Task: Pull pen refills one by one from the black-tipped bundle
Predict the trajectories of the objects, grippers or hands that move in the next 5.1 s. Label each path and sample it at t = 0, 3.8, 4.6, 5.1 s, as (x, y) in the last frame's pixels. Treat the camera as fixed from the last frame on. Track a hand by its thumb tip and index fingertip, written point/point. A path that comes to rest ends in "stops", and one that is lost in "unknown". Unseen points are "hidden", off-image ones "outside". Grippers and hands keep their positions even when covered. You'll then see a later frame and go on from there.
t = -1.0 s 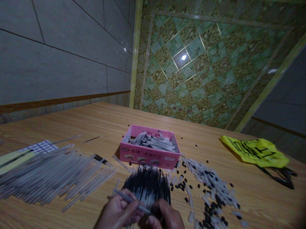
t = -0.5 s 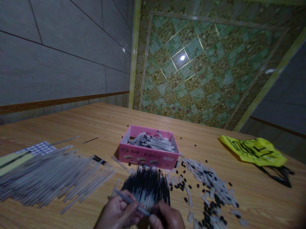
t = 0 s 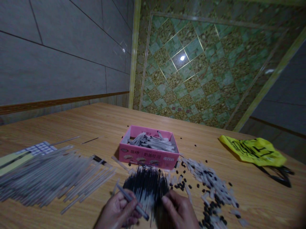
translucent pen with black tip: (132, 202) (159, 181) hidden hidden
translucent pen barrel: hidden (114, 197) (128, 185) hidden
left hand: (138, 197)/(133, 199) (108, 195)/(110, 199) (125, 193)/(128, 188) unknown
right hand: (168, 195)/(170, 205) (178, 184)/(177, 183) (170, 136)/(170, 136) (151, 139)/(152, 136)

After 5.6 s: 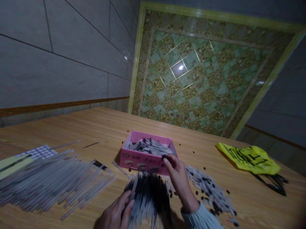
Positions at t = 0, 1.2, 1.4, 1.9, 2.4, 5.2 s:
translucent pen barrel: hidden (135, 189) (135, 190) (137, 196) (138, 175) (141, 192)
right hand: (164, 158)/(161, 155) (176, 197)/(171, 194) (175, 197)/(170, 194) (172, 197)/(167, 195) (174, 197)/(169, 193) (176, 193)/(175, 195)

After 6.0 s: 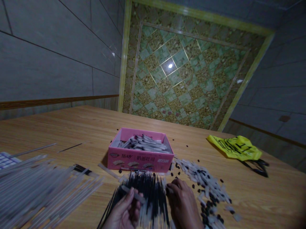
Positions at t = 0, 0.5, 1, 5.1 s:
translucent pen barrel: (133, 194) (133, 194) (133, 194) (134, 201)
left hand: (136, 193)/(136, 191) (137, 193)/(137, 191) (137, 194)/(135, 191) (144, 194)/(139, 204)
right hand: (174, 192)/(166, 190) (172, 196)/(166, 196) (170, 197)/(166, 201) unknown

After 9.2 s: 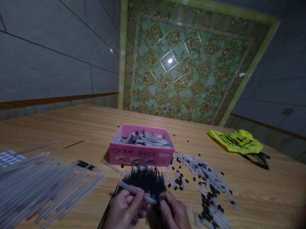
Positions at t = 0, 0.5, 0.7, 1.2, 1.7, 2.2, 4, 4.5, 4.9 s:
translucent pen barrel: (137, 192) (137, 192) (139, 194) (138, 194) (139, 194) (140, 194) (156, 206) (153, 205) (155, 207)
left hand: (147, 190)/(144, 194) (147, 190)/(143, 193) (148, 191)/(144, 195) (141, 185)/(145, 188) (143, 186)/(147, 192) (144, 187)/(148, 193) unknown

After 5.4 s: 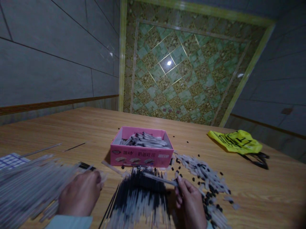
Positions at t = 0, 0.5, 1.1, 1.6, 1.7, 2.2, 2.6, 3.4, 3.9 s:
translucent pen barrel: hidden hidden (104, 170) (135, 189) (137, 189) (138, 191) (127, 180) (130, 182) (129, 182)
left hand: (101, 179)/(101, 184) (95, 191)/(98, 191) (105, 174)/(106, 179) (141, 183)/(142, 183) (143, 186)/(143, 182) (144, 187)/(143, 183) (134, 179)/(131, 173) stops

